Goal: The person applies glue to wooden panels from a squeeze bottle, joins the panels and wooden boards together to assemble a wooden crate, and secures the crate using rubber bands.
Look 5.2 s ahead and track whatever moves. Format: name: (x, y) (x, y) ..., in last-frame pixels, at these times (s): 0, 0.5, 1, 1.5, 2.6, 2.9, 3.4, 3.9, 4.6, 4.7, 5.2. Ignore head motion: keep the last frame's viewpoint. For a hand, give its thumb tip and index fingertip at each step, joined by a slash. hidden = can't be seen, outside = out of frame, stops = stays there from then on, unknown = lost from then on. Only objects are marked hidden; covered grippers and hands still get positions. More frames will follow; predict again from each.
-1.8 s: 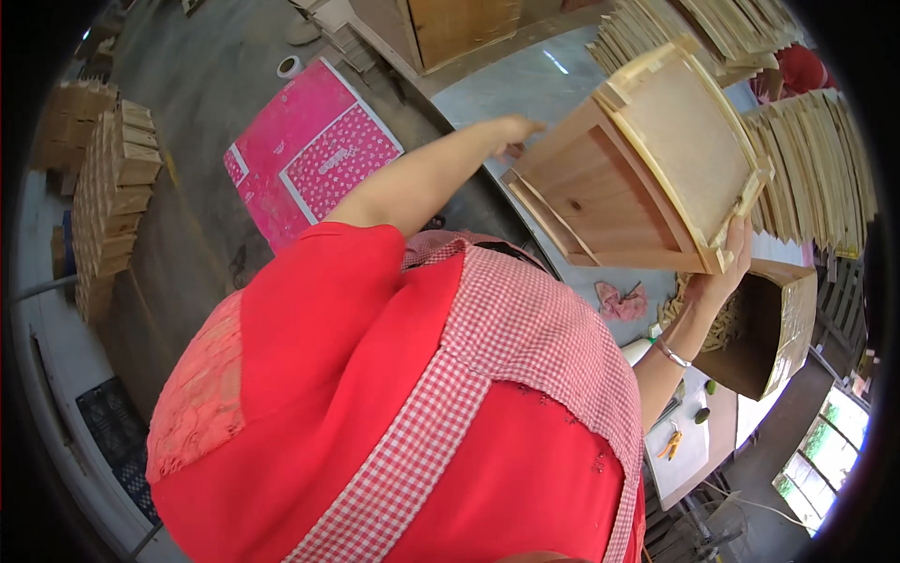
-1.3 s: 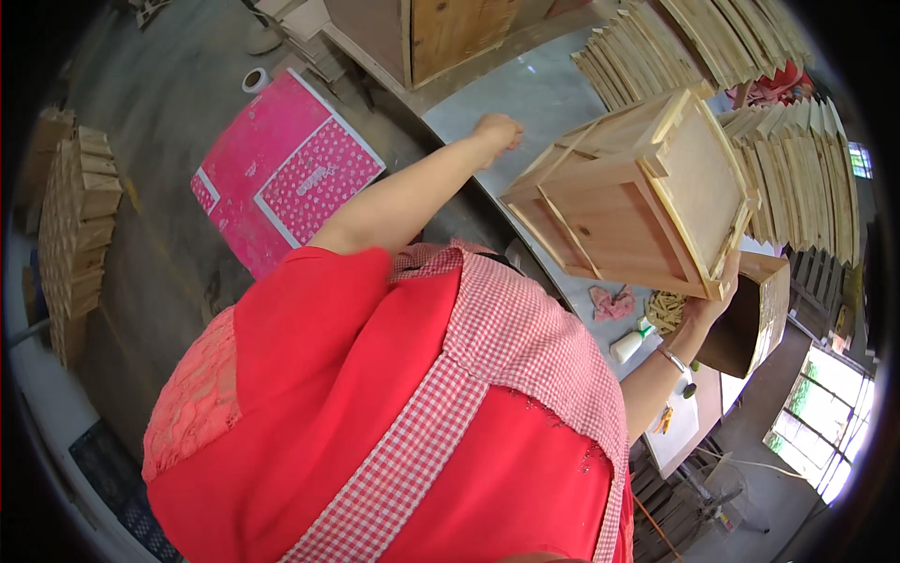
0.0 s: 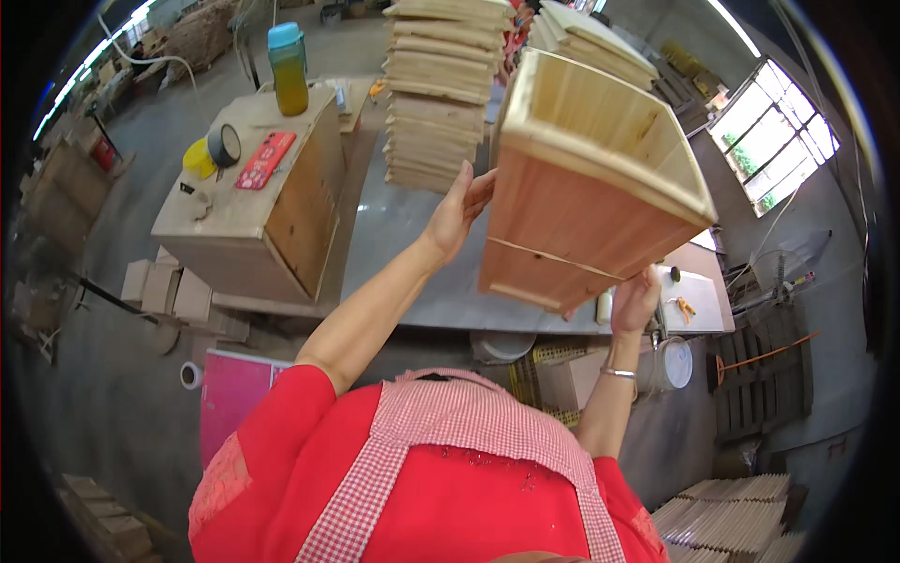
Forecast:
tapered wooden crate: (588, 183) (530, 212) (513, 218) (487, 225) (492, 201) (516, 208) (506, 214) (517, 206) (500, 201) (508, 201) (501, 228)
rubber band: (551, 258) (551, 258) (551, 258) (467, 204) (469, 171) (471, 179) (510, 262) hidden hidden hidden hidden
left hand: (465, 165)/(502, 173) (448, 236)/(459, 230) (444, 193)/(453, 191) (454, 174)/(456, 177) (472, 117)/(473, 126) (476, 116)/(470, 126) (436, 120)/(435, 115) (589, 246)/(606, 198) (614, 230)/(604, 221) (616, 223)/(616, 202) (455, 201)/(443, 195)
right hand: (652, 270)/(634, 242) (599, 271)/(583, 256) (642, 242)/(643, 230) (483, 224)/(466, 207) (485, 226)/(472, 208) (574, 155)/(579, 134) (575, 146)/(569, 136) (609, 251)/(597, 239) (595, 247)/(589, 238) (596, 248)/(585, 240) (590, 206)/(572, 202)

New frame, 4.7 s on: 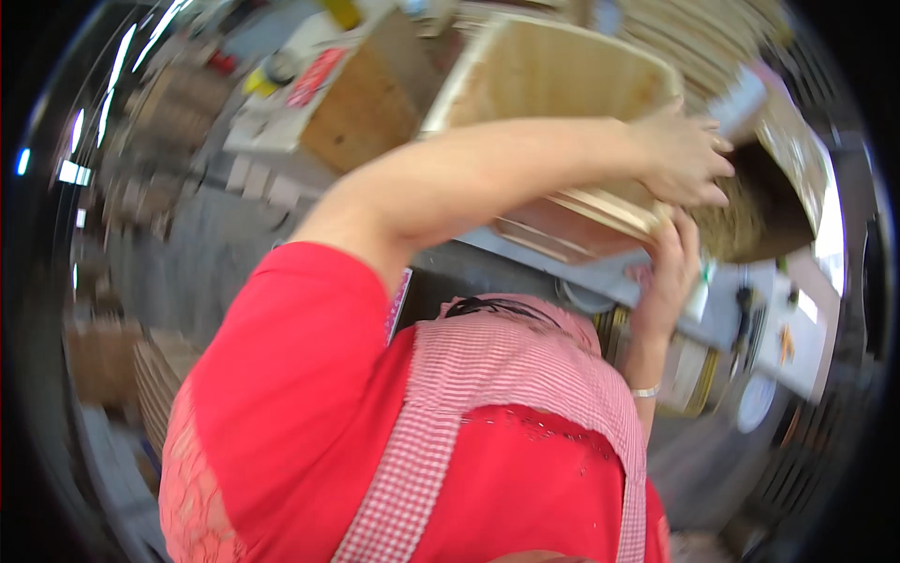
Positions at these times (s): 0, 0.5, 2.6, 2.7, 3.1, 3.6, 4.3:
tapered wooden crate: (555, 127) (561, 158) (267, 250) stops
red plastic stool: hidden hidden (498, 403) (497, 407) (479, 433) (537, 364) hidden
left hand: (711, 199)/(723, 168) (485, 118)/(482, 109) (420, 263)/(437, 247) (457, 263)/(480, 246) (490, 270)/(507, 263) (498, 286)/(525, 273) (521, 270)/(544, 255)
right hand: (666, 225)/(661, 208) (679, 160)/(663, 148) (464, 400)/(470, 405) (458, 403)/(463, 408) (446, 402)/(461, 393) (544, 263)/(546, 268) (638, 258)/(644, 255)

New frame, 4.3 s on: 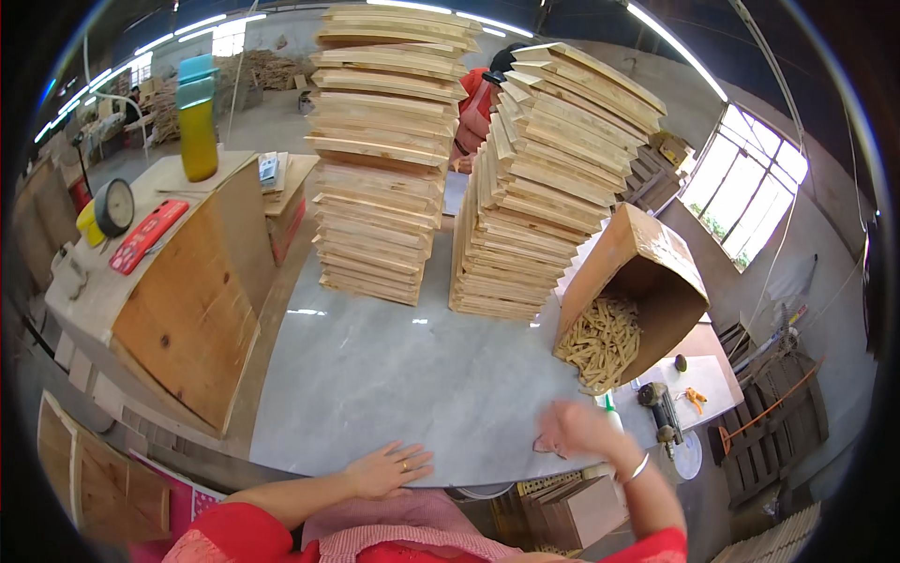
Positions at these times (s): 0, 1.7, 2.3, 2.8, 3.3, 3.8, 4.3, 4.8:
framed wooden panel: (588, 73) (628, 157) (454, 416) (394, 449) (368, 448) (406, 467) (403, 458) (296, 471)
framed wooden panel: (584, 87) (662, 204) (505, 519) (491, 514) (476, 507) (476, 507) (476, 507) (413, 445)
left hand: (409, 491)/(430, 468) (632, 225)/(593, 196) (391, 474)/(404, 460) (324, 485)/(324, 471) (332, 521)/(308, 499) (340, 510)/(359, 501) (351, 528)/(381, 507) (344, 473)/(336, 451)

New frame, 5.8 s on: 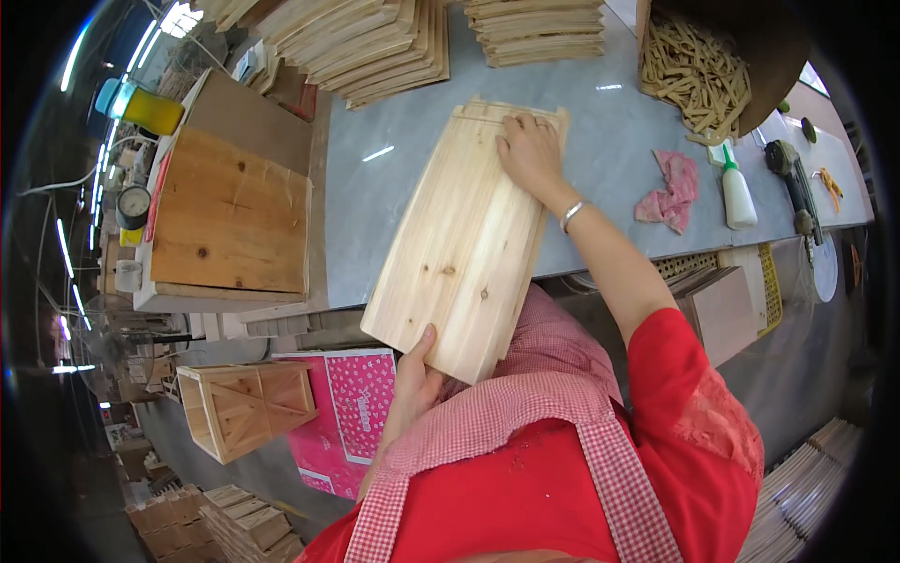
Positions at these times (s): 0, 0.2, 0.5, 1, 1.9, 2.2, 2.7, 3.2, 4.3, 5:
framed wooden panel: (457, 239) (455, 223) (450, 220) (451, 221) (459, 211) stops
cross-braced wooden panel: hidden hidden hidden hidden hidden hidden hidden hidden (485, 287) (471, 306)
left hand: (429, 328)/(432, 323) (420, 300)/(422, 296) (414, 294)/(415, 289) (412, 290)/(414, 290) unknown
right hand: (502, 138)/(507, 124) (502, 123)/(507, 108) (495, 122)/(503, 114) (496, 112)/(507, 103) (495, 131)/(490, 116) (497, 135)/(492, 119) (500, 123)/(495, 110) (505, 121)/(499, 108) (449, 126)/(461, 109) (553, 127)/(547, 108)

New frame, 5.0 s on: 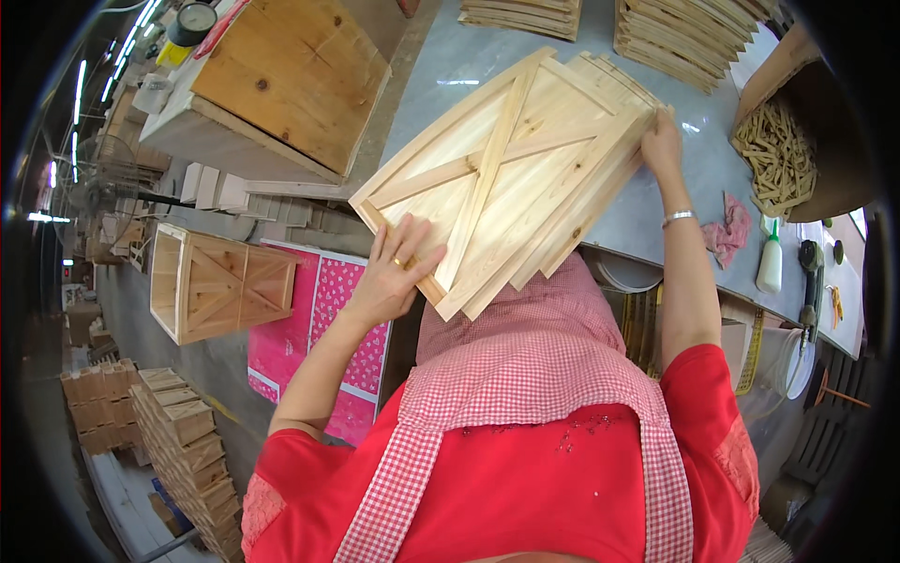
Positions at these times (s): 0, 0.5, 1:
cross-braced wooden panel: (485, 169) (475, 144) (506, 266)
cross-braced wooden panel: (527, 246) (497, 154) (496, 174)
left hand: (417, 277)/(442, 249) (413, 233)/(410, 195) (393, 226)/(404, 209)
right hand: (652, 127)/(652, 109) (635, 149)/(639, 120) (650, 114)/(655, 98)

